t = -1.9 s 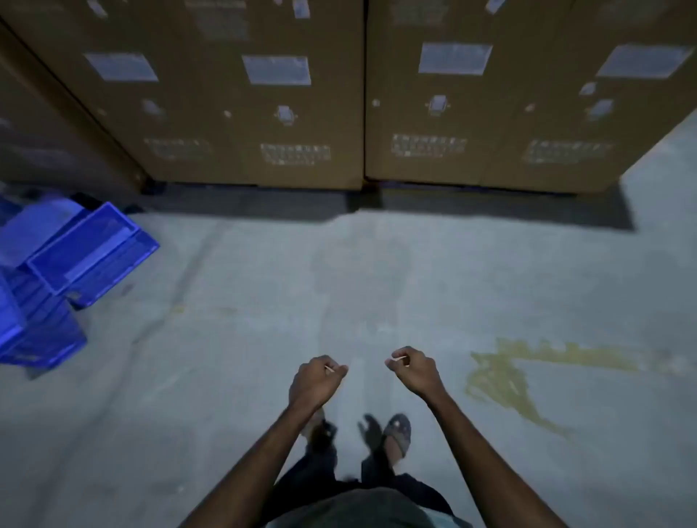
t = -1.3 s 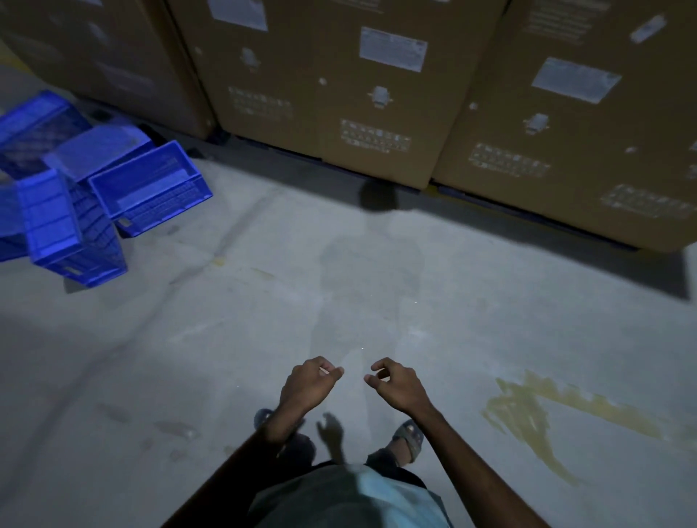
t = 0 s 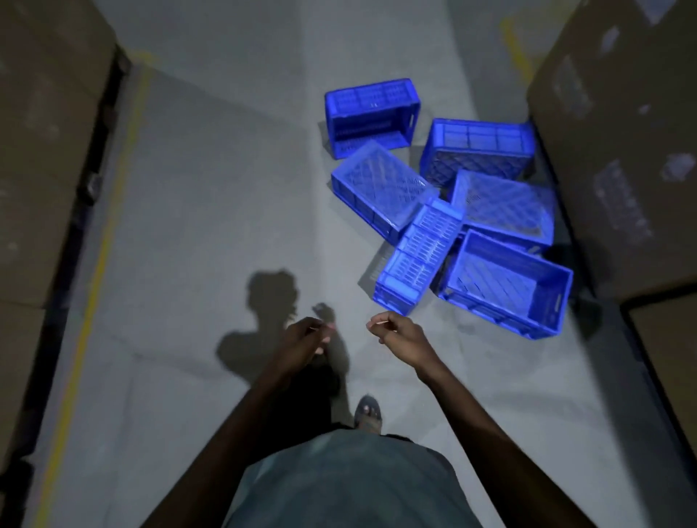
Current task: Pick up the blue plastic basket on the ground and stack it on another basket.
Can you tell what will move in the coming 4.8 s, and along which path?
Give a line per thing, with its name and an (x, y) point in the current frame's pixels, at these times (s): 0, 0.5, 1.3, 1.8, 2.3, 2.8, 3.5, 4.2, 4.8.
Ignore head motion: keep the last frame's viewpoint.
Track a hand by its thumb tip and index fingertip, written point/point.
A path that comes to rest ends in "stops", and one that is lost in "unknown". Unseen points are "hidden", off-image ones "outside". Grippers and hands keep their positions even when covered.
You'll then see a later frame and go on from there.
left hand: (328, 330)/(328, 336) (284, 153)/(284, 158) outside outside outside outside (413, 81)/(417, 84) (422, 81)/(421, 88) (407, 76)/(403, 84)
right hand: (369, 327)/(371, 326) (298, 157)/(301, 157) outside/(267, 4) outside outside outside (341, 96)/(332, 103) (341, 102)/(342, 104) (334, 92)/(333, 98)

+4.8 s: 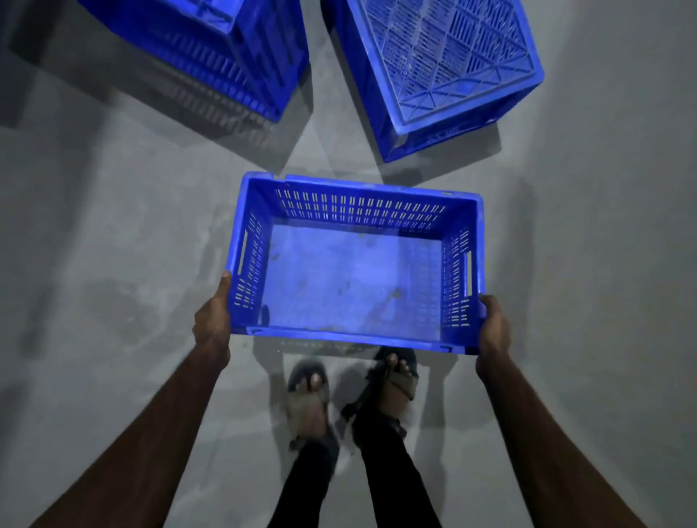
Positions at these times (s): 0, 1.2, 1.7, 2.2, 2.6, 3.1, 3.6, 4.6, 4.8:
blue plastic basket with solid bottom: (357, 265) (352, 282) (352, 282) (355, 282) (349, 312) (353, 433) hidden hidden hidden
left hand: (227, 270)/(236, 294) (248, 222)/(251, 244) (262, 251)/(243, 226) (256, 259)/(244, 226) (233, 302)/(225, 261) outside unknown
right hand: (480, 296)/(465, 305) (465, 253)/(450, 276) (455, 277)/(466, 257) (458, 282)/(463, 258) (466, 308)/(469, 278) (691, 469)/outside unknown

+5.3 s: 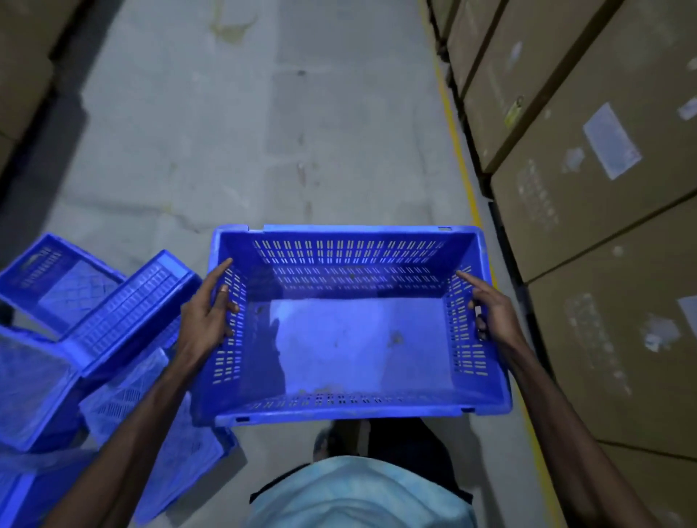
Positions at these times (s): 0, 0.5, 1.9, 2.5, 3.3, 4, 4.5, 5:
blue plastic basket with solid bottom: (352, 326) (354, 146) outside outside outside (144, 53) (139, 58) (140, 60)
left hand: (223, 288)/(228, 261) (251, 117)/(252, 94) outside outside outside (120, 66)/(116, 69) (117, 71)/(113, 76) (117, 71)/(114, 77)
right hand: (477, 292)/(460, 274) (442, 96)/(426, 91) outside outside outside (135, 22)/(136, 29) (132, 28)/(132, 35) (133, 29)/(136, 36)

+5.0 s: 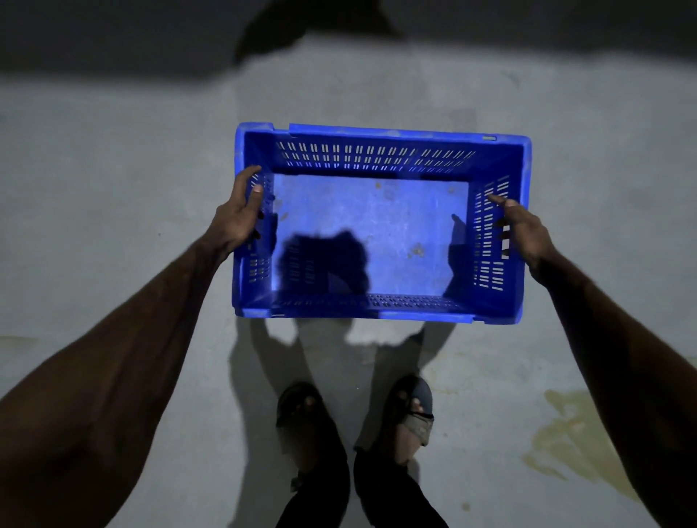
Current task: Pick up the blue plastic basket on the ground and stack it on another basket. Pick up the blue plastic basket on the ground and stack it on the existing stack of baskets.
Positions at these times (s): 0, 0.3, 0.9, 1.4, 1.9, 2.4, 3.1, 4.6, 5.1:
left hand: (262, 185)/(258, 169) (241, 214)/(232, 196) unknown
right hand: (509, 199)/(493, 200) (535, 224)/(521, 226) unknown

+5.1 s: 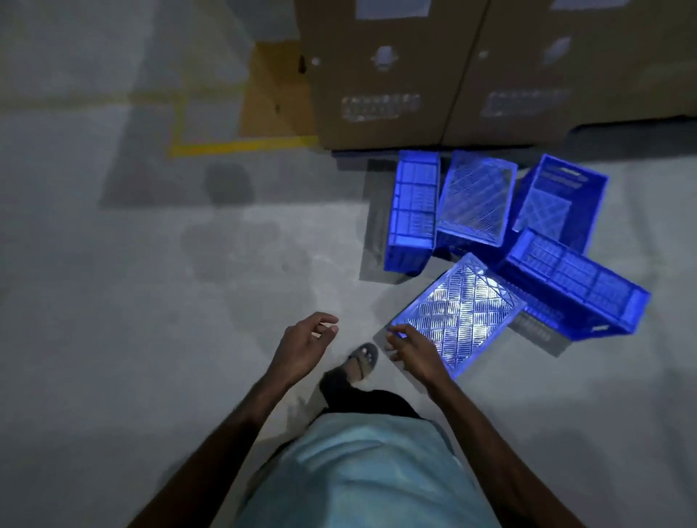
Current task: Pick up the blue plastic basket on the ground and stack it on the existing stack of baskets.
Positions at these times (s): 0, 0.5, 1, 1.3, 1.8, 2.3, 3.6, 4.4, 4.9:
blue plastic basket with lattice bottom: (457, 316) (457, 316) (457, 316) (457, 316) (459, 320) (456, 324) (442, 347) (474, 354) (461, 353)
left hand: (333, 329)/(338, 325) (423, 284)/(426, 282) (451, 288)/(448, 288) (454, 273)/(451, 274) (475, 275)/(480, 266) (473, 280)/(463, 266) (492, 306)/(482, 304) (464, 279)/(463, 288) (458, 278)/(449, 292)
right hand: (388, 337)/(388, 334) (432, 289)/(433, 293) (464, 324)/(460, 325) (443, 342)/(437, 340) (430, 352)/(425, 365) (435, 372)/(430, 363) (481, 404)/(472, 415) (470, 434)/(466, 422) (455, 427)/(452, 416)

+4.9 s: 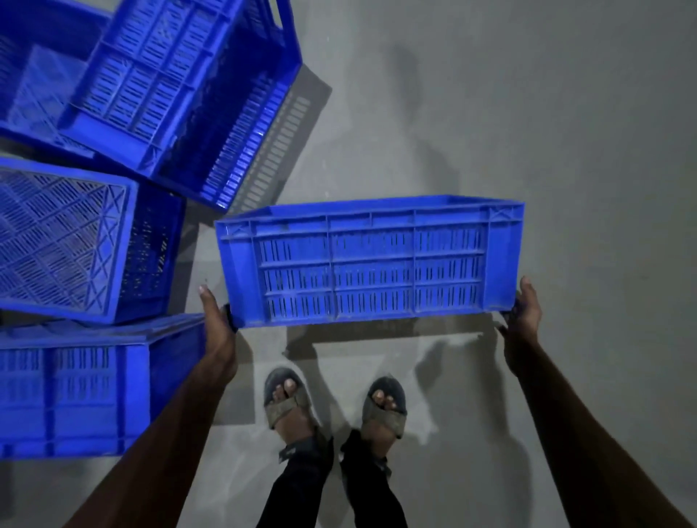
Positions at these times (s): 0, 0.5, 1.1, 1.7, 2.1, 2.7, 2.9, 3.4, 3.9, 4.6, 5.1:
blue plastic basket with lattice bottom: (370, 261) (374, 315) (363, 343) (364, 340) (363, 340) (365, 346) (367, 380) outside hidden hidden hidden
left hand: (208, 284)/(248, 288) (244, 323)/(267, 324) (278, 366)/(267, 351) (253, 306)/(262, 314) (261, 306)/(257, 291) (268, 318)/(247, 298) (256, 350)/(235, 326) outside/(32, 498) unknown
right hand: (521, 279)/(497, 281) (523, 310)/(503, 307) (472, 367)/(473, 358) (487, 318)/(470, 319) (478, 307)/(470, 298) (476, 312)/(484, 294) (482, 338)/(491, 315) outside unknown

